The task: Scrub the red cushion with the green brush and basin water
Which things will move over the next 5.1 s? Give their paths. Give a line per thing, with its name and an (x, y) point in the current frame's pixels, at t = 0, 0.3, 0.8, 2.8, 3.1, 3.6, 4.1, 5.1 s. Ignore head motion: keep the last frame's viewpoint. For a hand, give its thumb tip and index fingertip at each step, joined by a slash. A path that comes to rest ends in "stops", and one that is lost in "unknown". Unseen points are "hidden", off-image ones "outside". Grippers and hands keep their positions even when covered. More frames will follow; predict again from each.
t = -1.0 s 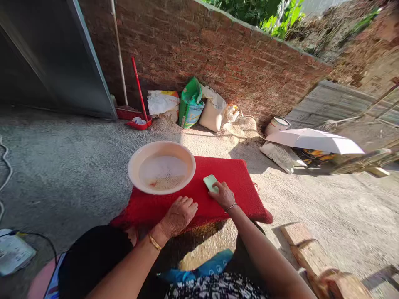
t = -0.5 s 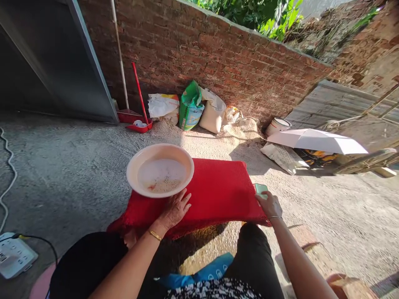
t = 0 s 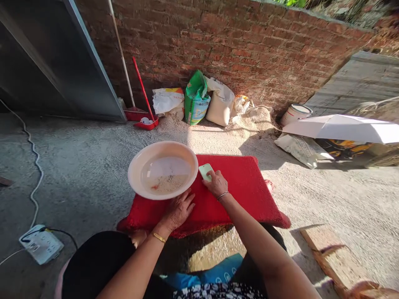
light green scrub brush: (207, 173) (274, 179) (205, 161) (257, 166) (200, 155) (246, 155) (217, 165) (211, 177)
right hand: (204, 180)/(207, 174) (267, 182)/(273, 181) (204, 167)/(205, 163) (246, 167)/(250, 166) (200, 162)/(202, 158) (243, 161)/(246, 158) (216, 172)/(219, 167) (209, 186)/(213, 182)

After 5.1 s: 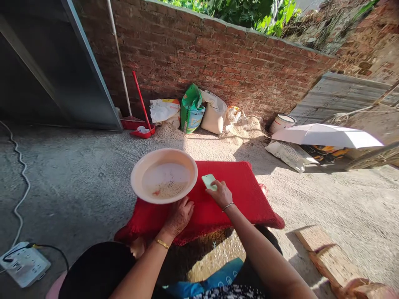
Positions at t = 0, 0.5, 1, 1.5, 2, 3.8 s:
light green scrub brush: (209, 182) (256, 185) (209, 198) (223, 199) (214, 202) (284, 206)
left hand: (193, 206)/(194, 204) (192, 206)/(194, 205) (189, 211)/(193, 209) (179, 210)/(180, 215) (195, 211)/(196, 208) (191, 225)/(202, 210)
right hand: (208, 190)/(211, 186) (253, 191)/(257, 188) (206, 207)/(211, 202) (216, 208)/(222, 204) (212, 214)/(216, 207) (276, 208)/(282, 207)

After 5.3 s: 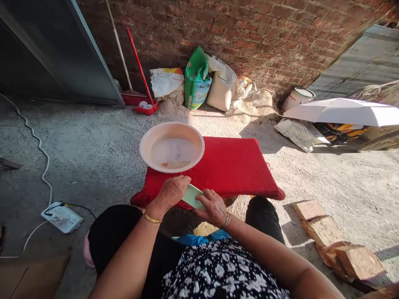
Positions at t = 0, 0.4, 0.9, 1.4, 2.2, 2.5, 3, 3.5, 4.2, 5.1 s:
light green scrub brush: (193, 197) (218, 196) (224, 186) (195, 174) (208, 175) (212, 181) (201, 179) (193, 184) (220, 176) (210, 165)
left hand: (187, 181)/(189, 182) (187, 178)/(187, 178) (179, 184)/(178, 185) (180, 181)/(180, 182) (198, 177)/(197, 182) (204, 185)/(201, 191) (193, 188)/(194, 192) (170, 183)/(172, 188) (175, 180)/(175, 182) (188, 181)/(188, 184)
right hand: (195, 210)/(196, 200) (221, 204)/(220, 197) (223, 188)/(227, 186) (194, 172)/(197, 173) (211, 166)/(211, 166) (211, 169)/(211, 169) (199, 178)/(205, 171) (192, 194)/(193, 184) (217, 182)/(220, 175) (206, 170)/(210, 164)

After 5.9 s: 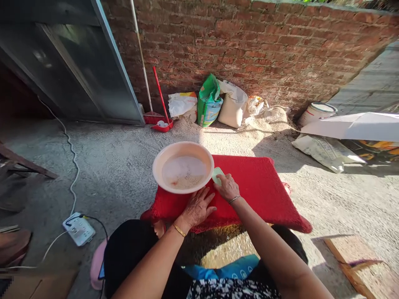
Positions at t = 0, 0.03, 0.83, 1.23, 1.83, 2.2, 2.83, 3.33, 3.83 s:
light green scrub brush: (218, 177) (220, 176) (232, 195) (311, 207) (214, 157) (249, 156) (216, 159) (292, 172) (217, 171)
right hand: (217, 183)/(219, 176) (217, 183)/(219, 176) (234, 206)/(232, 196) (305, 209)/(310, 206) (212, 163)/(213, 159) (248, 161)/(249, 157) (216, 166)/(216, 161) (286, 175)/(291, 173) (212, 175)/(215, 173)

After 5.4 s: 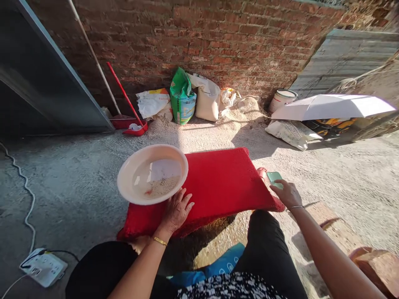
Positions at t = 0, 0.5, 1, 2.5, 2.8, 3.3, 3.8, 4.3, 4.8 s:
light green scrub brush: (275, 180) (275, 187) hidden (194, 201) (235, 194) (248, 199) (214, 213) (286, 208) (211, 193)
left hand: (191, 203)/(191, 196) (190, 203)/(191, 196) (190, 205)/(191, 197) (170, 210)/(172, 216) (179, 214)/(180, 215) (180, 208)/(182, 208) stops

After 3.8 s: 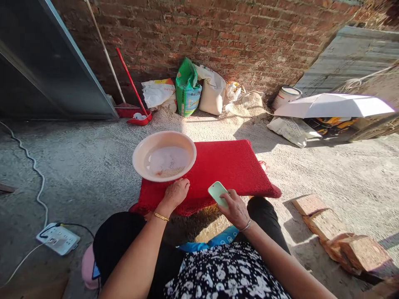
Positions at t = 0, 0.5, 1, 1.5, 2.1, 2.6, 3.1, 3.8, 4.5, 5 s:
light green scrub brush: (219, 194) (284, 192) (216, 176) (252, 172) (231, 170) (207, 172) (276, 170) (246, 163) (236, 163) (241, 163)
left hand: (188, 184)/(188, 186) (188, 184)/(188, 187) (188, 184)/(188, 188) (184, 192)/(184, 194) (180, 190)/(180, 192) (182, 188)/(183, 190) (192, 187)/(191, 183) (193, 187)/(192, 179) stops
right hand: (222, 203)/(222, 196) (277, 197)/(282, 195) (218, 185)/(219, 178) (248, 179)/(252, 176) (231, 179)/(233, 174) (209, 181)/(211, 175) (269, 172)/(273, 171) (245, 170)/(246, 166) (235, 169)/(235, 164) (238, 168)/(241, 165)

